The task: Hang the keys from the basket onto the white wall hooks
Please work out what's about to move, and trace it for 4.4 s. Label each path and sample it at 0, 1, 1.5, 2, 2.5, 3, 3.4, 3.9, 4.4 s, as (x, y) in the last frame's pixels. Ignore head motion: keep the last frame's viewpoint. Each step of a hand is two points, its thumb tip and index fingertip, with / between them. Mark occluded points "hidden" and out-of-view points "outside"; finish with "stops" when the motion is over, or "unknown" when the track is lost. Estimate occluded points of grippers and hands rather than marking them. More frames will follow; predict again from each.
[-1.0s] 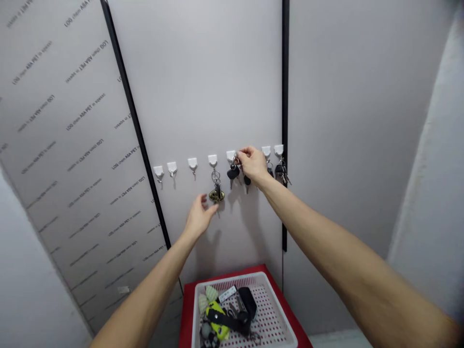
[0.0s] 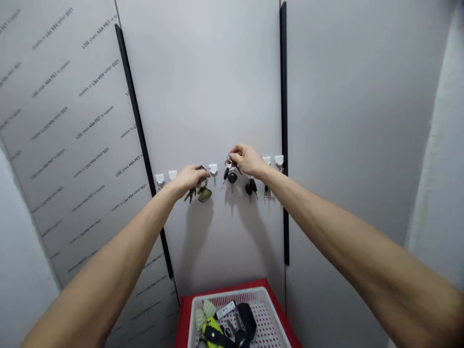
key bunch with brass ornament: (202, 190) (235, 323) stops
large bunch of black-headed keys: (283, 181) (283, 181) (283, 181) (283, 181) (283, 181) (281, 178) (263, 193) (241, 341) (241, 341)
black-headed keys on ring: (251, 188) (255, 184) (260, 172) (260, 180) (257, 154) (232, 296) hidden hidden hidden
small black and silver key set: (268, 191) (274, 181) (276, 174) (259, 273) hidden hidden hidden hidden hidden
left hand: (209, 175)/(208, 178) (258, 189)/(252, 185) (250, 162)/(252, 164) (255, 172)/(258, 175) (251, 140)/(254, 141) (235, 290)/(239, 297) (214, 315)/(217, 317) (206, 239)/(211, 260) (204, 209)/(209, 236)
right hand: (232, 156)/(228, 159) (269, 182)/(274, 173) (266, 170)/(261, 172) (255, 268)/(246, 271) (281, 200)/(280, 196) (279, 181)/(283, 180) (271, 195)/(268, 192) (233, 229)/(236, 252) (233, 205)/(233, 233)

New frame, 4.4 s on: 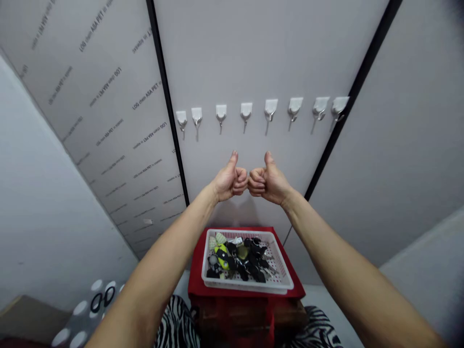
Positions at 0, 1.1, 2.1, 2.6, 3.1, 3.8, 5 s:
lanyard key bunch with green charms: (221, 253) (221, 253) (233, 255) (238, 250) (238, 235) (240, 244) (197, 220)
left hand: (234, 151)/(238, 180) (218, 260)/(227, 247) (226, 262)/(237, 245) (233, 255)/(235, 243) (232, 226)/(234, 230) (240, 225)/(243, 217) (202, 182)/(203, 187)
right hand: (270, 151)/(265, 180) (250, 247)/(244, 243) (250, 237)/(250, 238) (254, 227)/(255, 228) (256, 216)/(256, 215) (238, 212)/(238, 210) (194, 172)/(199, 171)

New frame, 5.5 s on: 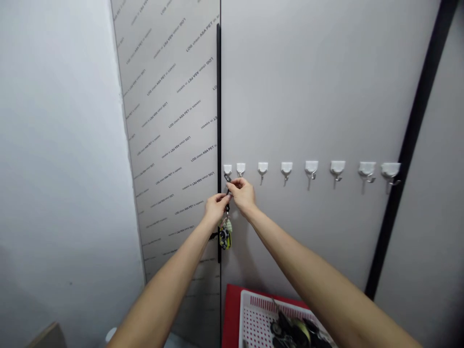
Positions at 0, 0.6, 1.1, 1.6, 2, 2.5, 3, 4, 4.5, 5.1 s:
key bunch with brass ornament: (306, 328) (306, 328) (306, 328) (306, 328) (306, 328) (288, 330) (280, 324) (285, 300) (257, 257) (240, 191)
left hand: (231, 196)/(230, 198) (231, 209)/(225, 201) (281, 331)/(284, 315) (279, 320)/(282, 310) (265, 309)/(266, 303) (269, 332)/(272, 333) (270, 338)/(272, 335) (276, 299)/(273, 297) (257, 235)/(256, 237) (236, 176)/(238, 174)
right hand: (228, 183)/(230, 185) (239, 204)/(240, 205) (308, 332)/(303, 327) (297, 342)/(286, 323) (312, 338)/(296, 325) (298, 339)/(291, 328) (290, 334)/(286, 325) (297, 285)/(298, 284) (257, 238)/(258, 246) (242, 176)/(241, 180)

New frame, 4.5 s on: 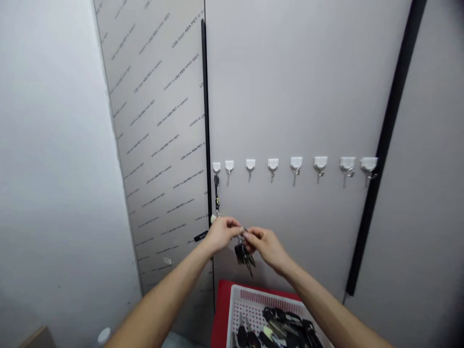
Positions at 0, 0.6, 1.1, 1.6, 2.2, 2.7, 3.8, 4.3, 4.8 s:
key bunch with brass ornament: (244, 251) (229, 188) (229, 197) stops
black fob with leather strap: outside outside outside outside (280, 328) (274, 302) (250, 211) stops
left hand: (243, 230)/(242, 232) (224, 173)/(226, 171) (235, 226)/(236, 222) outside/(277, 342) (274, 325)/(273, 315) (272, 295)/(274, 290) (251, 203)/(253, 205) (250, 215)/(248, 205) (270, 332)/(272, 321)
right hand: (243, 233)/(243, 241) (230, 173)/(229, 177) (248, 219)/(245, 219) outside/(296, 344) (281, 341)/(275, 331) (274, 278)/(272, 279) (249, 189)/(250, 192) (255, 195)/(252, 198) (307, 336)/(301, 334)

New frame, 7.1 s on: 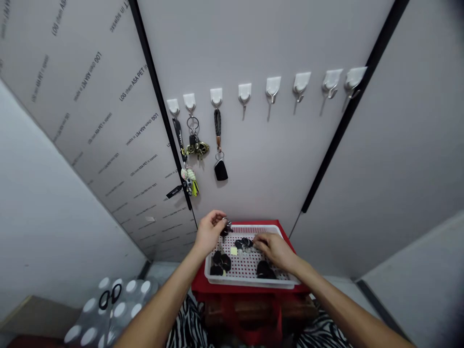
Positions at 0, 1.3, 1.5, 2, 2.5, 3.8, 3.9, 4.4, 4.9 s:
keys with silver carabiner: (226, 228) (237, 214) (242, 160) (245, 141) stops
large bunch of black-headed keys: (273, 251) (273, 251) (273, 251) (273, 251) (273, 251) (253, 244) (263, 247) (261, 244) (253, 239)
black-headed keys on ring: (265, 271) (265, 271) (265, 271) (265, 271) (265, 271) (245, 255) (234, 255) (246, 263) (262, 268)
left hand: (226, 222)/(227, 219) (231, 191)/(233, 186) (234, 156)/(237, 150) (239, 151)/(243, 143) (247, 259)/(251, 252) (237, 252)/(238, 253) (234, 249)/(236, 250) (246, 256)/(247, 259) (249, 244)/(251, 235)
right hand: (257, 242)/(252, 245) (235, 199)/(230, 202) (243, 141)/(238, 147) (246, 124)/(243, 130) unknown

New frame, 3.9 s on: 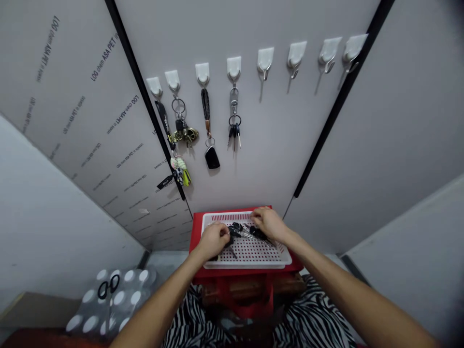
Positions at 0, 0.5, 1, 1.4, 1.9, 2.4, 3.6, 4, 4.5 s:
large bunch of black-headed keys: (257, 232) (254, 230) (246, 225) (244, 221) (245, 207) (262, 108) (263, 101) stops
black-headed keys on ring: (228, 242) (239, 249) (255, 253) stops
black-headed keys on ring: (210, 256) (210, 256) (210, 256) (210, 256) (210, 256) (210, 256) (220, 239) (221, 240) (222, 235)
left hand: (228, 236)/(230, 237) (239, 242)/(241, 244) (242, 230)/(244, 221) (241, 219)/(242, 215) (242, 209)/(246, 203) (265, 126)/(267, 106) (217, 245)/(222, 238) (219, 245)/(221, 244) (219, 238)/(222, 238)
right hand: (253, 219)/(250, 222) (255, 232)/(257, 233) (248, 219)/(248, 223) (252, 215)/(251, 214) (251, 200)/(250, 206) (273, 78)/(270, 90) (232, 239)/(225, 234) (244, 231)/(237, 225) (242, 232)/(238, 233)

